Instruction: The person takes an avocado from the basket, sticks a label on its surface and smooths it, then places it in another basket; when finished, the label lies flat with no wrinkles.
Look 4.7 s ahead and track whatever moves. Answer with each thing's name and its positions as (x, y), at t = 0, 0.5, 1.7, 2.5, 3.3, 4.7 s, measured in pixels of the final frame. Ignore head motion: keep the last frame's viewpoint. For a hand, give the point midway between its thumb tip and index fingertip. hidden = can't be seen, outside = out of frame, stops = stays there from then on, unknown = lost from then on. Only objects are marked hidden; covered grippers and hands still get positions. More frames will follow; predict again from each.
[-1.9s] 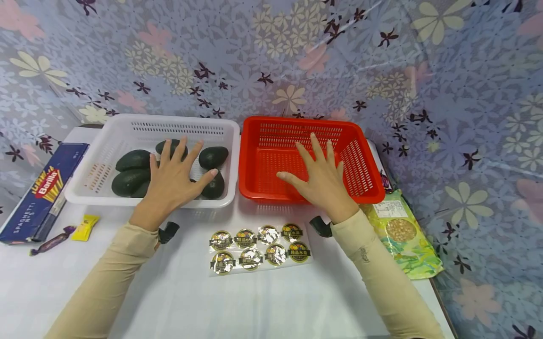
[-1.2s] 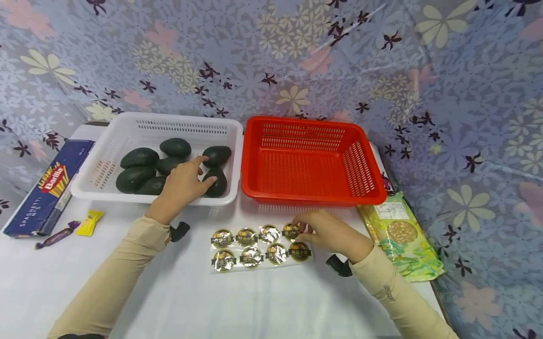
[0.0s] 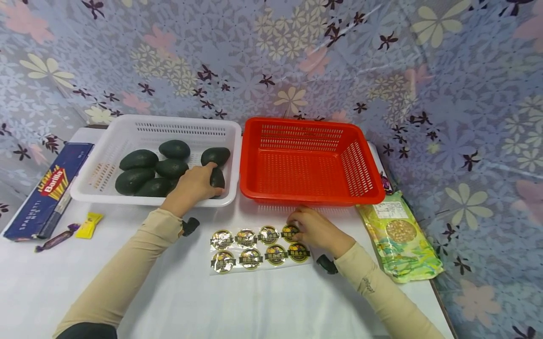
dark green avocado: (216, 180) (215, 180) (216, 178) (211, 168) (253, 222) (281, 271)
left hand: (227, 177) (227, 180) (226, 177) (221, 166) (277, 226) (287, 277)

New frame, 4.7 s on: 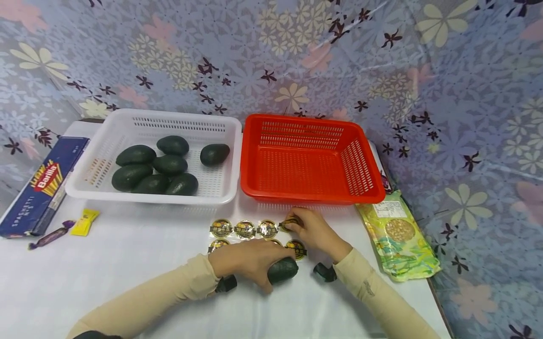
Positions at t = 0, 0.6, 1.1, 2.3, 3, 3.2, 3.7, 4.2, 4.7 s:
dark green avocado: (282, 270) (259, 219) (264, 215) (264, 223) (260, 220) (267, 208) (300, 183) (310, 142) (300, 159)
round gold and black label: (290, 223) (291, 220) (274, 219) (268, 219) (264, 210) (271, 199) (294, 177) (309, 138) (294, 154)
left hand: (287, 276) (277, 220) (281, 214) (277, 202) (269, 187) (271, 180) (274, 159) (227, 130) (207, 172)
right hand: (292, 225) (295, 213) (281, 208) (286, 218) (292, 200) (280, 198) (287, 174) (308, 142) (298, 158)

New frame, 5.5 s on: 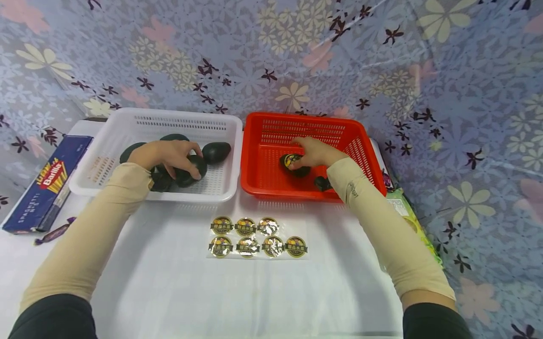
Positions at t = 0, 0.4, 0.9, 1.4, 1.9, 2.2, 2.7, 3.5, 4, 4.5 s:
dark green avocado: (294, 164) (281, 176) stops
dark green avocado: (190, 170) (208, 181) (243, 236) (263, 231) (269, 236) (269, 235) (268, 236) (258, 214) (256, 197) (256, 199)
round gold and black label: (295, 247) (295, 247) (295, 247) (294, 246) (294, 246) (295, 246) (301, 251) (296, 204) (275, 201) (268, 205)
left hand: (210, 168) (227, 179) (260, 241) (275, 234) (279, 241) (279, 241) (278, 241) (271, 209) (274, 200) (275, 202)
right hand: (297, 155) (295, 177) (296, 241) (296, 244) (299, 247) (298, 248) (308, 252) (303, 201) (285, 194) (279, 196)

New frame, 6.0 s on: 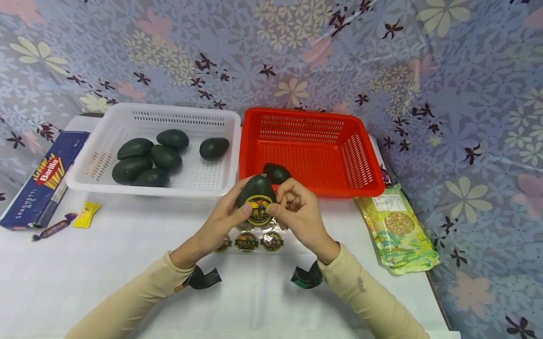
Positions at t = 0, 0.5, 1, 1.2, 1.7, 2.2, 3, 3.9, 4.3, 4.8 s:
dark green avocado: (256, 200) (254, 199) (259, 188) (261, 188) (275, 161) (304, 129) (305, 156) stops
dark green avocado: (214, 148) (214, 148) (214, 148) (214, 148) (214, 148) (214, 148) (215, 148) (207, 155) (212, 142) (241, 214)
round gold and black label: (259, 210) (257, 209) (269, 194) (270, 194) (284, 163) (309, 127) (305, 151) stops
left hand: (267, 188) (263, 189) (267, 182) (270, 182) (272, 158) (227, 109) (226, 147) (224, 149) (228, 139) (255, 217)
right hand: (279, 206) (280, 197) (266, 191) (267, 189) (278, 163) (306, 131) (309, 156) (309, 156) (312, 148) (292, 202)

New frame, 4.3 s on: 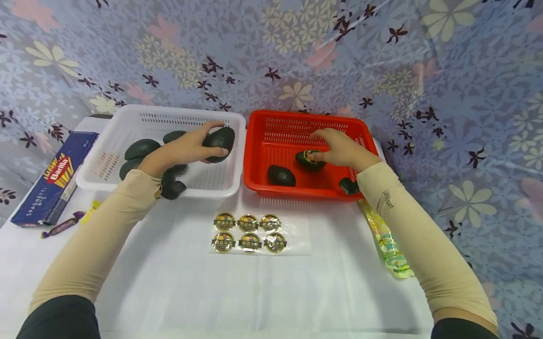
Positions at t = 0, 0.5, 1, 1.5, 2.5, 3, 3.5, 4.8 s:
dark green avocado: (218, 143) (246, 213) (261, 249) (263, 255) (265, 254) (265, 258) (265, 257) (252, 225)
round gold and black label: (270, 223) (270, 223) (270, 223) (268, 222) (270, 222) (270, 222) (270, 220) (288, 211)
left hand: (233, 140) (260, 218) (268, 252) (270, 257) (271, 256) (269, 260) (269, 259) (270, 224)
right hand: (316, 150) (296, 203) (284, 222) (274, 219) (275, 221) (274, 220) (276, 220) (291, 211)

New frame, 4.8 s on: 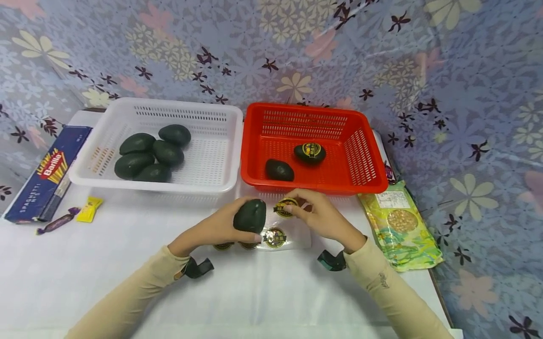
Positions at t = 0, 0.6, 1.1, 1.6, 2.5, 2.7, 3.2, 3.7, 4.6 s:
dark green avocado: (249, 221) (252, 209) (254, 207) (253, 205) (251, 205) (252, 206) (253, 207) (255, 213) (258, 224)
round gold and black label: (286, 207) (283, 211) (268, 210) (265, 207) (264, 211) (263, 212) (263, 213) (258, 218) (262, 230)
left hand: (268, 220) (268, 210) (273, 208) (273, 205) (270, 206) (271, 206) (266, 192) (265, 194) (271, 207)
right hand: (289, 207) (285, 200) (275, 196) (273, 196) (268, 201) (267, 202) (267, 201) (274, 200) (283, 211)

